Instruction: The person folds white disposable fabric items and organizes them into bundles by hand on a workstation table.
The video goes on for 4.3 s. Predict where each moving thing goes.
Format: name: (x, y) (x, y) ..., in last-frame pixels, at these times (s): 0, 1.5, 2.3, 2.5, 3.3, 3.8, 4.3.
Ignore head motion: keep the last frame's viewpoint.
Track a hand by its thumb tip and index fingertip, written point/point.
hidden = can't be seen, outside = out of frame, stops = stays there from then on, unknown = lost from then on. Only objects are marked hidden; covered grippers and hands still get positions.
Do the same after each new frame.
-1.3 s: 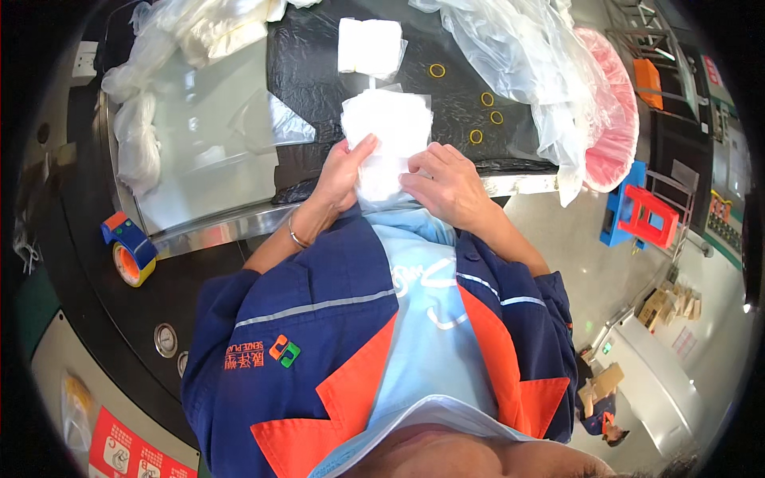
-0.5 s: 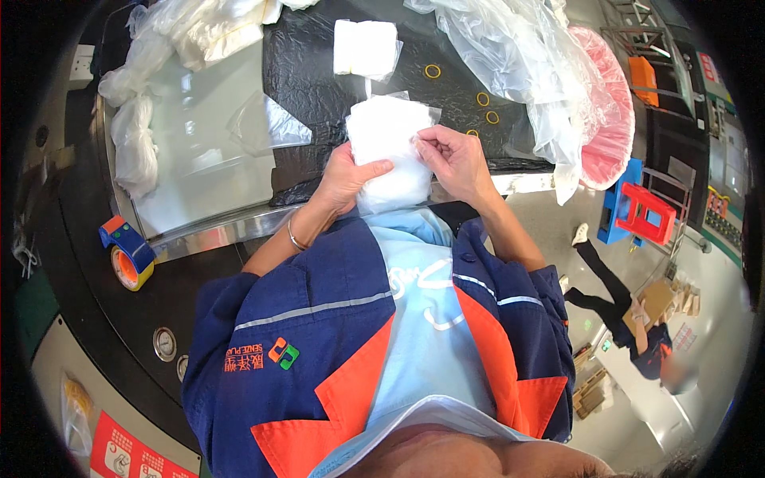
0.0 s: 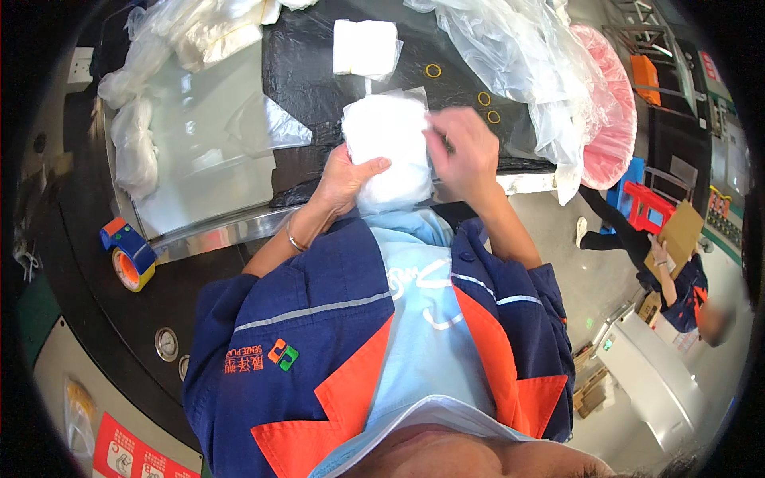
left hand: (390, 162)/(389, 142) (383, 158)/(384, 141) (377, 149)/(378, 134) (361, 135)/(376, 132) (389, 165)/(390, 142) (391, 172)/(388, 141) (390, 173)/(388, 146)
right hand: (433, 120)/(436, 113) (434, 108)/(458, 81) (401, 189)/(399, 180) (402, 183)/(405, 177) (403, 143)/(413, 143) (406, 136)/(415, 136) (404, 121)/(416, 119)

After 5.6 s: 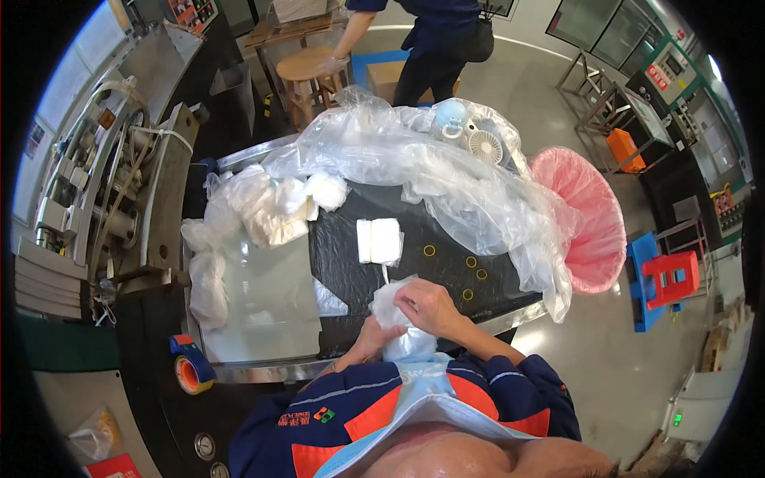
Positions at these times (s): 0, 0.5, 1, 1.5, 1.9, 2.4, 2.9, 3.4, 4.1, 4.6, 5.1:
stack of white disposable fabric items: (403, 320) (404, 320) (406, 317) (402, 323) (393, 315) (380, 308) (375, 302) (377, 305) (381, 291) (383, 295) (387, 304)
left hand: (405, 329)/(401, 309) (406, 331)/(403, 310) (408, 331)/(407, 306) (406, 334)/(402, 308) (398, 326)/(394, 306) (378, 314)/(390, 308) (369, 304)/(383, 297) (370, 302)/(388, 295) (287, 297)/(352, 273) (371, 298)/(362, 277) (370, 300)/(364, 284)
right hand: (401, 304)/(404, 301) (408, 290)/(411, 288) (542, 63)/(539, 32) (416, 1)/outside (406, 260)/(395, 250) (406, 351)/(394, 332) (403, 331)/(389, 322) (402, 324)/(387, 316) (402, 291)/(398, 277) (417, 289)/(403, 279) (403, 311)/(403, 293)

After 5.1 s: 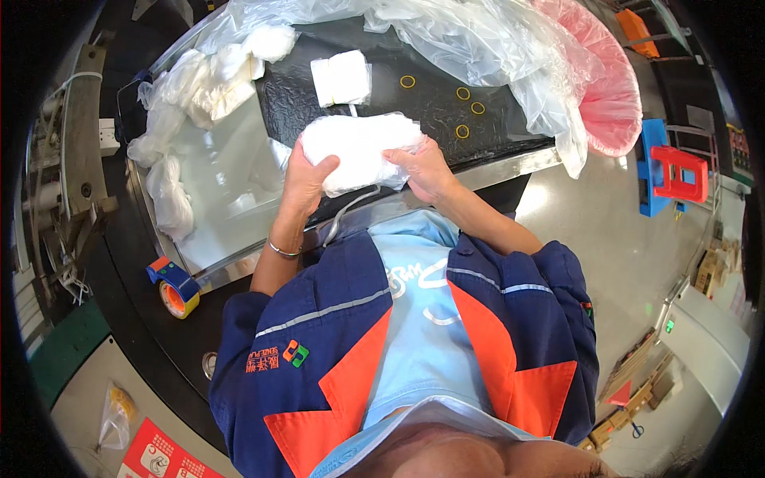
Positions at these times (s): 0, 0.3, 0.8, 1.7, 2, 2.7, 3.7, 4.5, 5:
stack of white disposable fabric items: (361, 151) (349, 145) (342, 145) (331, 151) (338, 131) (353, 158) (361, 154) stops
left hand: (338, 149)/(329, 131) (339, 151)/(329, 131) (336, 152)/(328, 131) (304, 157)/(300, 133) (315, 137)/(305, 122) (326, 163)/(297, 145) (369, 198)/(352, 117) (377, 184)/(348, 122) (379, 191)/(351, 121)
right hand: (382, 156)/(380, 135) (402, 138)/(395, 126) (376, 131)/(381, 127) (399, 90)/(368, 109) (387, 103)/(358, 111) (374, 153)/(381, 143) (397, 153)/(406, 140) (376, 136)/(386, 130) (373, 121)/(379, 119)

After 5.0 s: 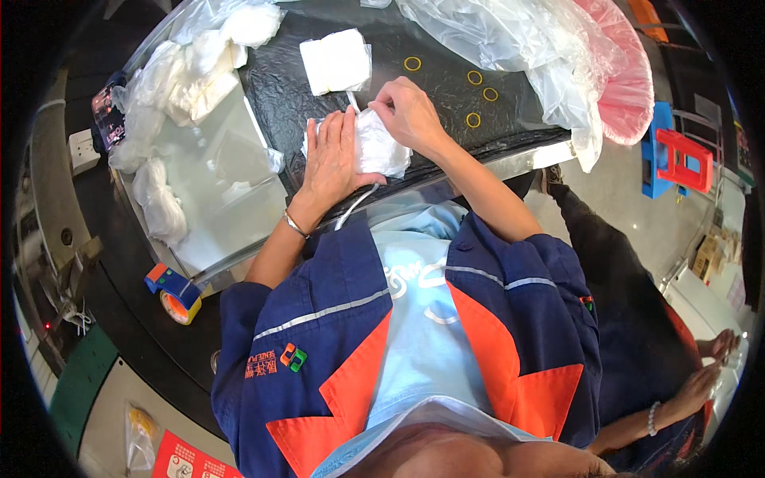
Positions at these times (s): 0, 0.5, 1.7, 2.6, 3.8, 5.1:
left hand: (381, 182)/(348, 109) (378, 181)/(353, 113) (314, 192)/(301, 178) (351, 156)/(349, 153) (349, 160)/(349, 156) (360, 181)/(348, 114)
right hand: (373, 107)/(380, 105) (396, 103)/(405, 102) (377, 156)/(377, 147) (386, 140)/(394, 121) (401, 130)/(401, 117) (370, 150)/(362, 120)

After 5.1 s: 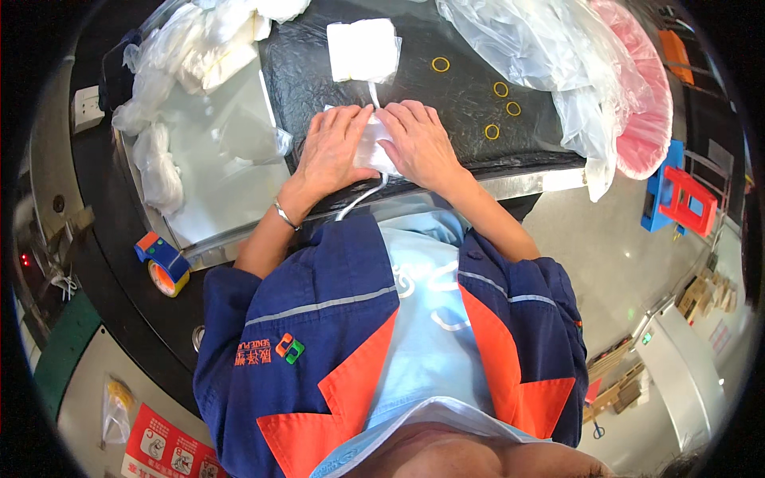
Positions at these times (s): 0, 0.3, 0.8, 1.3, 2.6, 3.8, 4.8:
folded bundle of white fabric items: (283, 6) (283, 6) (283, 6) (283, 6) (309, 72) (367, 118) (384, 124)
left hand: (368, 175)/(368, 105) (366, 171)/(358, 101) (259, 448)/(260, 472) (279, 399)/(293, 383) (312, 88)/(301, 68) (363, 135)/(365, 119) (388, 142)/(388, 121)
right hand: (384, 146)/(381, 114) (387, 147)/(383, 104) (363, 122)/(348, 79) (298, 52)/(283, 35) (314, 82)/(316, 67) (374, 160)/(370, 142) (461, 123)/(479, 87)

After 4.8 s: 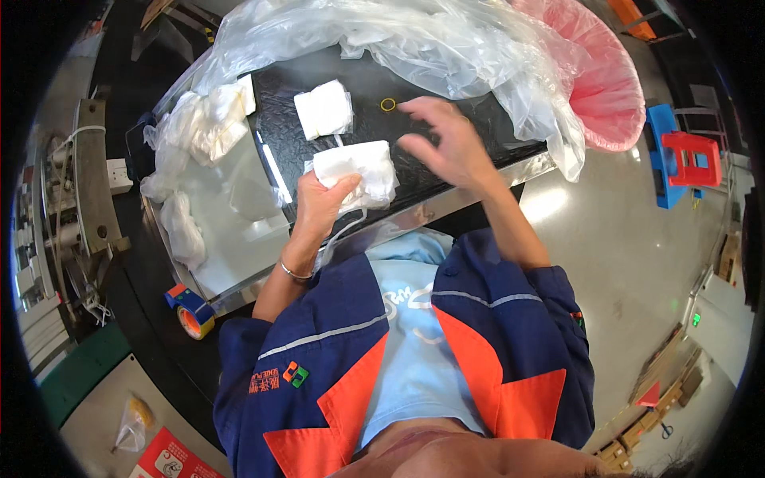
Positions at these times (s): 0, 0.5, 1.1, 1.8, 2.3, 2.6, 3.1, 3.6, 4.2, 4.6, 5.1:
folded bundle of white fabric items: (353, 164) (347, 161) (342, 192) (350, 206) (355, 212) (355, 214) (360, 220) (377, 202) (380, 196) (382, 199) (379, 186)
left hand: (357, 177)/(354, 161) (350, 172)/(340, 153) (272, 181)/(343, 125) (306, 166)/(362, 166) (320, 172)/(384, 182) (320, 172)/(387, 183) (331, 170)/(372, 174) (332, 166)/(387, 171) (344, 176)/(409, 185) (375, 189)/(391, 179) (377, 187)/(386, 175)
right hand: (404, 143)/(411, 109) (358, 176)/(359, 160) (354, 185)/(345, 177) (360, 185)/(358, 158) (371, 167)/(365, 163) (374, 171)/(379, 167) (371, 203)/(361, 192) (398, 230)/(375, 170) (390, 183)/(388, 171) (390, 187)/(389, 175) (406, 240)/(405, 221)

